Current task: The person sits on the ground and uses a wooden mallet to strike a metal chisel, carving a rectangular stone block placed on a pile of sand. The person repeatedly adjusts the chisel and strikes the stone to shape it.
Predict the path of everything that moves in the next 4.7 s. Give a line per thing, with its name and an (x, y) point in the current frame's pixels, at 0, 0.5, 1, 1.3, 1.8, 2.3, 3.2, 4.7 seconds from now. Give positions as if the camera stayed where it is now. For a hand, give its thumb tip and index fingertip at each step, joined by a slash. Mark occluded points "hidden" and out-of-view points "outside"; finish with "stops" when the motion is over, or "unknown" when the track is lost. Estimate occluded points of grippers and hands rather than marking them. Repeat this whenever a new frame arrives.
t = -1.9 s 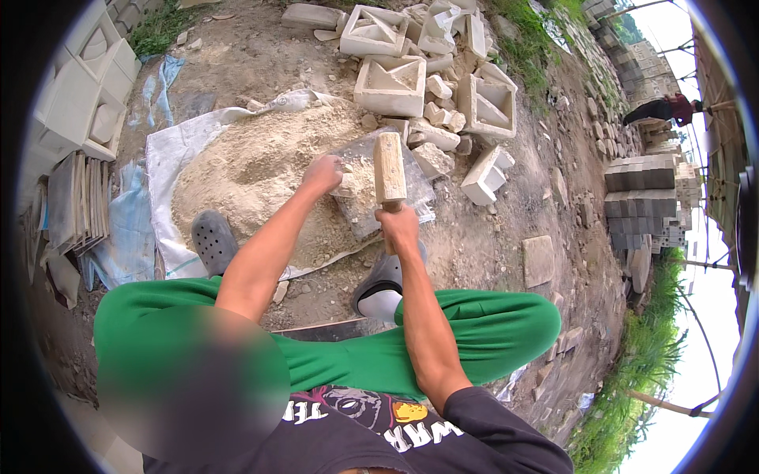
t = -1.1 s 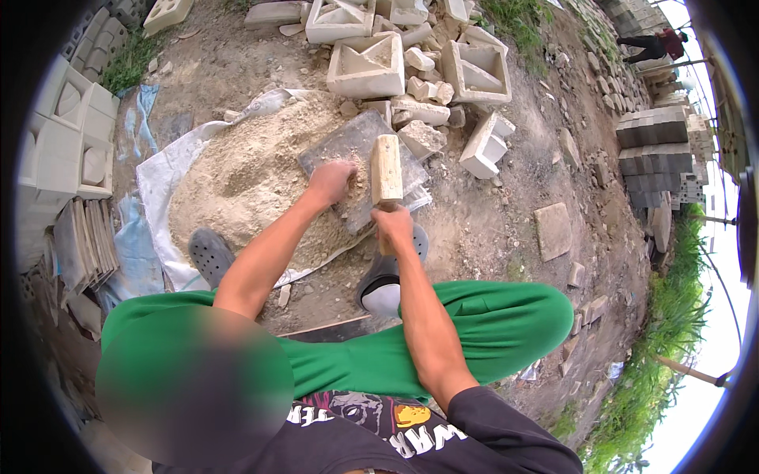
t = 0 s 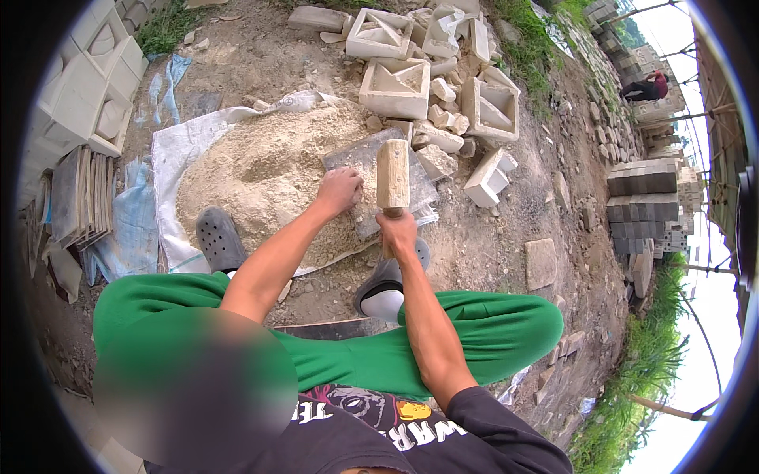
wooden mallet: (393, 177) (387, 182) (391, 166) (391, 171) (386, 169) (389, 176) (382, 173) (374, 177)
left hand: (356, 188)/(359, 183) (361, 188)/(361, 184) (348, 189)/(353, 173) (351, 196)/(353, 175) (350, 196)/(352, 176) (350, 189)/(346, 175) (351, 192)/(341, 182) (350, 189)/(340, 179)
right hand: (380, 217)/(384, 220) (381, 223)/(387, 226) (378, 211)/(382, 212) (381, 215)/(387, 219) (374, 214)/(381, 217) (383, 219)/(390, 221) (370, 212)/(373, 215) (364, 217)/(368, 214)

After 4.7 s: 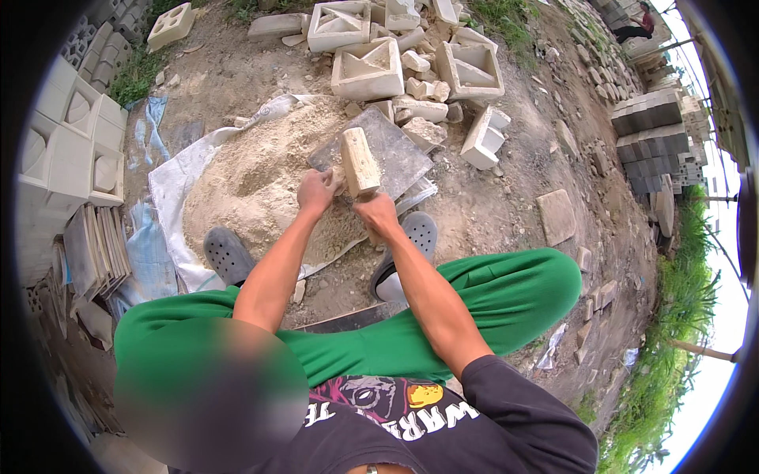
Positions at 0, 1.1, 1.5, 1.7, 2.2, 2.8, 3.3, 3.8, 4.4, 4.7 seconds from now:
wooden mallet: (361, 164) (351, 164) (349, 163) (362, 159) (393, 164) (397, 164) (382, 155) (361, 159) (376, 157) (372, 159)
small beige stone chunk: (336, 179) (333, 177) (334, 177) (334, 178) (303, 190) (299, 198) stops
left hand: (341, 181)/(330, 174) (338, 179)/(326, 176) (340, 181)/(327, 179) (337, 181)/(326, 170) (308, 194)/(295, 181) (347, 181)/(345, 177) (340, 168)/(341, 161) (347, 198)/(342, 194) (352, 190)/(351, 190) (349, 176)/(349, 175)
right hand: (359, 205)/(364, 201) (361, 205)/(368, 202) (359, 206)/(368, 202) (360, 203)/(367, 199) (382, 201)/(387, 200) (384, 203)/(389, 204) (376, 200)/(381, 197) (365, 203)/(372, 201) (377, 203)/(384, 202) (375, 204)/(383, 202)

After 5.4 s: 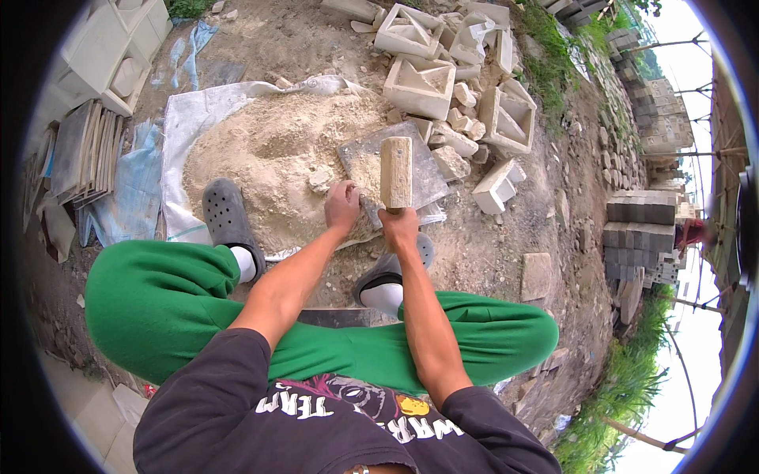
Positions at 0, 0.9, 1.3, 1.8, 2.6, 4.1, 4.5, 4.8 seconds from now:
wooden mallet: (396, 174) (414, 179) (415, 182) (405, 164) (414, 168) (420, 173) (386, 177) (369, 183)
square grey plate: (388, 174) (388, 174) (388, 174) (388, 174) (388, 174) (330, 135) (319, 138) (323, 135)
left hand: (356, 190)/(351, 183) (368, 179)/(377, 163) (368, 180)/(365, 159) (366, 185)/(364, 164) (366, 188)/(355, 168) (297, 162)/(310, 159) (284, 159)/(296, 159) (280, 154)/(288, 154)
right hand: (383, 212)/(389, 215) (399, 218)/(400, 218) (398, 217)/(402, 219) (387, 206)/(391, 207) (399, 209)/(401, 216) (390, 222)/(399, 210) (369, 226)/(376, 215) (365, 229)/(371, 211)

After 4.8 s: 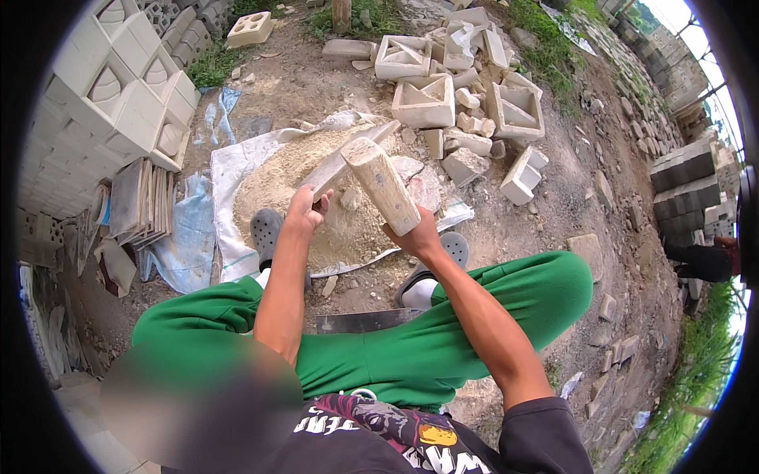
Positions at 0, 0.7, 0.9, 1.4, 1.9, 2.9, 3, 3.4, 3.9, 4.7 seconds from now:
wooden mallet: (381, 186) (432, 164) (459, 168) (429, 190) (427, 207) (413, 179) (412, 179) (410, 185) (413, 201) (410, 175)
square grey plate: (344, 161) (381, 163) (405, 178) (411, 184) stops
small beige stone chunk: (350, 198) (350, 198) (350, 198) (351, 195) (368, 185) (387, 189) (384, 189) (385, 186) (384, 190) (387, 195)
left hand: (310, 183)/(318, 182) (363, 178)/(366, 181) (383, 195)/(384, 194) (358, 204)/(344, 187) (370, 201)/(365, 177) (389, 196)/(378, 187) (384, 195)/(375, 187) (385, 193)/(378, 185) (385, 202)/(378, 193) (389, 201)/(376, 203)
right hand: (384, 225)/(389, 211) (423, 214)/(432, 212) (437, 213)/(442, 219) (421, 231)/(428, 235) (419, 244)/(424, 249) (409, 216)/(416, 217) (409, 213)/(416, 215) (411, 219)/(418, 220) (408, 231)/(417, 233) (402, 209)/(408, 214)

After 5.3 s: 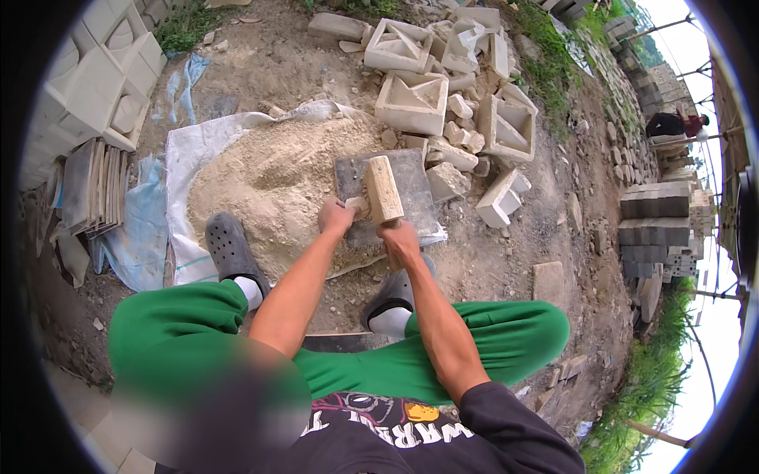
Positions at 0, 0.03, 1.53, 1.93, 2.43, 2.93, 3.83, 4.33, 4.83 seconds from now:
wooden mallet: (383, 191) (382, 188) (386, 181) (396, 170) (396, 169) (395, 173) stops
right hand: (378, 228)/(383, 231) (379, 224)/(384, 228) (380, 217)/(385, 218) (380, 210)/(384, 214) (381, 207)/(385, 212) (379, 211)/(384, 212) (383, 214)/(387, 218) stops

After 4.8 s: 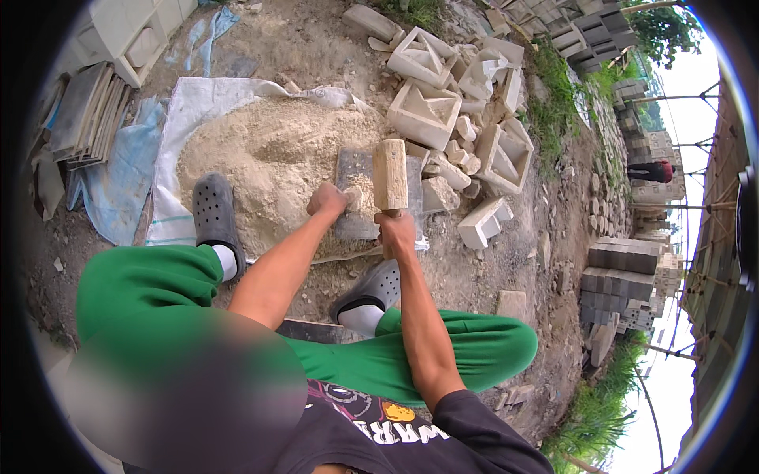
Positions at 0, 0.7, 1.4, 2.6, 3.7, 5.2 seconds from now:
wooden mallet: (390, 177) (412, 205) (393, 201) (397, 202) (367, 189) (365, 190)
small beige stone chunk: (351, 198) (357, 194) (303, 173) (303, 189) hidden (318, 177)
left hand: (353, 197)/(340, 202) (361, 203)/(352, 182) (323, 194)/(322, 174) (352, 191)/(359, 183) (330, 198)/(330, 186) (324, 180)/(321, 169)
right hand: (378, 216)/(379, 223) (386, 233)/(388, 236) (370, 231)/(371, 239) (373, 231)/(373, 238) (360, 226)/(365, 229) (355, 227)/(361, 230)

